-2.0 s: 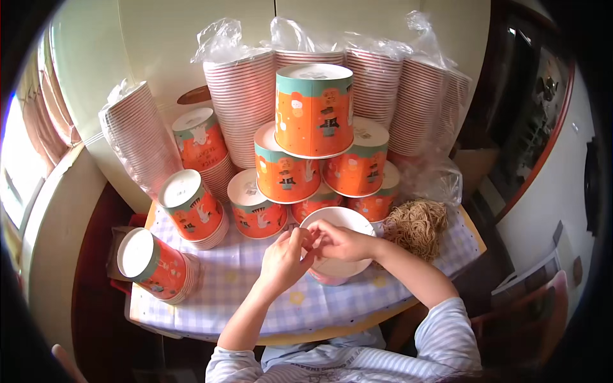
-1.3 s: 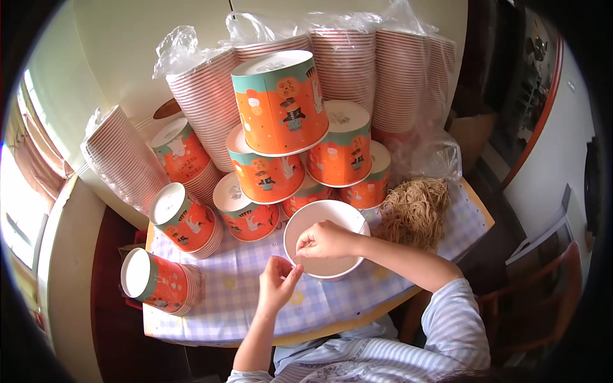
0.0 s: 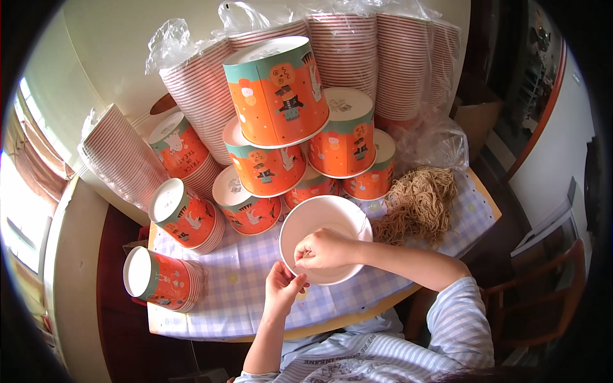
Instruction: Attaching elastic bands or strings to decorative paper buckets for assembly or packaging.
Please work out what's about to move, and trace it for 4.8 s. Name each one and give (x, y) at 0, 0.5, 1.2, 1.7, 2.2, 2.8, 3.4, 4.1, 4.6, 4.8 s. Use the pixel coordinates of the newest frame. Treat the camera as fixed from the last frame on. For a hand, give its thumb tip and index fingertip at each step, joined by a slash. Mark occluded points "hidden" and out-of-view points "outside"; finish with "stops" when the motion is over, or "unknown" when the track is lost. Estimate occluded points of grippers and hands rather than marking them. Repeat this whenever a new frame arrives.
tan twine string: (295, 263) (295, 261) (298, 254) (295, 247) (289, 250) (290, 252) (290, 256) (289, 253) (285, 248) (283, 247)
left hand: (305, 273)/(293, 272) (304, 269)/(289, 264) (289, 263)/(287, 263) (289, 249)/(287, 251) (296, 255)/(292, 254) (289, 256)/(289, 255) (287, 254)/(281, 255) (286, 259)/(282, 257) (283, 257)/(282, 255) (281, 254)/(280, 254)
right hand: (299, 263)/(300, 260) (297, 259)/(298, 257) (301, 254)/(301, 250) (301, 248)/(306, 243) (287, 247)/(285, 245) (297, 254)/(293, 250) (297, 261)/(297, 258) (294, 255)/(294, 252) (293, 248)/(287, 245) (291, 247)/(284, 243)

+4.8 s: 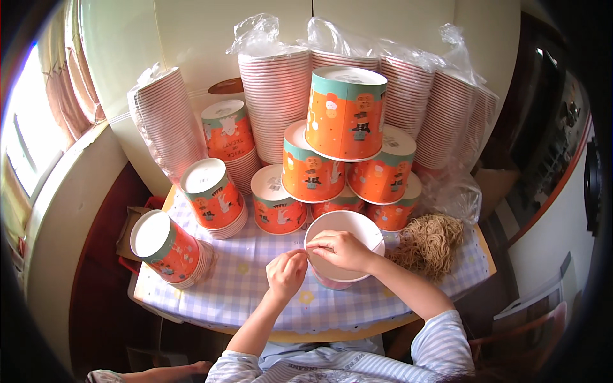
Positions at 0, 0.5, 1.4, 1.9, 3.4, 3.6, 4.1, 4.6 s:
left hand: (303, 257)/(303, 255) (304, 256)/(297, 252) (294, 254)/(289, 249) (290, 253)/(286, 251) (303, 252)/(303, 248) stops

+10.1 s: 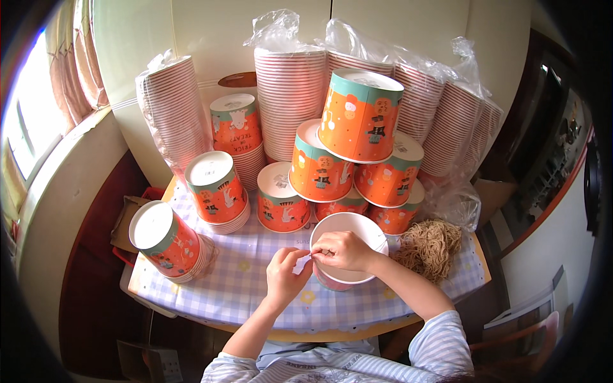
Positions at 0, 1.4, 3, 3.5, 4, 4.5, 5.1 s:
orange paper bucket: (349, 251) (349, 251) (351, 248) (354, 244) (353, 244) (273, 306) (138, 222)
tan twine string: (312, 255) (315, 255) (323, 286) (331, 284) (340, 285) hidden hidden
left hand: (306, 260)/(306, 253) (305, 267)/(304, 263) (315, 267)/(315, 273) (320, 273)/(318, 273) (302, 259)/(320, 239) (223, 273)/(230, 271) (131, 218)/(137, 216)
right hand: (317, 255)/(315, 252) (323, 253)/(326, 251) (334, 307)/(334, 305) (342, 307)/(343, 302) (386, 272)/(383, 264) (320, 253)/(319, 258) (186, 210)/(191, 216)

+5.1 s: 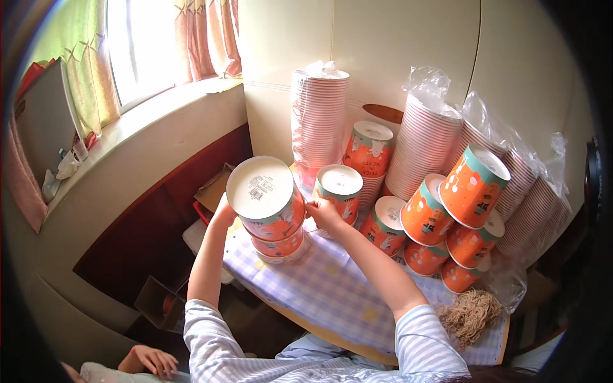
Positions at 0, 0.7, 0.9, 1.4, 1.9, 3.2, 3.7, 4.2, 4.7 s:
orange paper bucket: (267, 199) (275, 213) stops
orange paper bucket: (474, 187) (474, 187) (474, 187) (474, 187) (474, 187) (205, 288) (217, 302) (201, 298) hidden
left hand: (243, 188)/(248, 189) (250, 202)/(253, 208) (247, 211)/(249, 213) (224, 195)/(223, 192) (431, 184)/(439, 158) (229, 252)/(225, 225) (177, 300)/(181, 280) (174, 290)/(172, 284) (161, 306)/(174, 298)
right hand: (304, 204)/(304, 211) (303, 229)/(302, 234) (302, 230)/(301, 234) (304, 240)/(308, 234) (363, 322)/(365, 317) (403, 269)/(408, 269) (168, 373)/(162, 370) (215, 343)/(207, 337) (422, 312)/(421, 307)

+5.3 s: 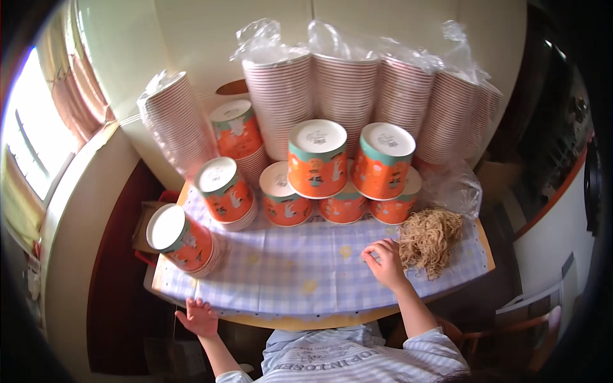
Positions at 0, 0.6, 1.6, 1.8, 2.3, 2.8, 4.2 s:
orange paper bucket: (318, 159) (318, 159) (318, 159) (318, 159) (317, 155) (324, 189) (327, 262)
tan twine string: (375, 255) (356, 256) (332, 266) (337, 270) (344, 276) (360, 272) (334, 268)
left hand: (176, 312)/(191, 303) (310, 290)/(308, 279) (329, 275)/(325, 273) (330, 274)/(327, 270) (304, 198)/(307, 191) (280, 201)/(275, 198) (344, 239)/(344, 235)
right hand: (363, 256)/(367, 255) (335, 258)/(333, 257) (329, 279)/(330, 268) (334, 276)/(335, 273) (345, 278)/(346, 277) (359, 273)/(359, 272) (338, 270)/(340, 267)

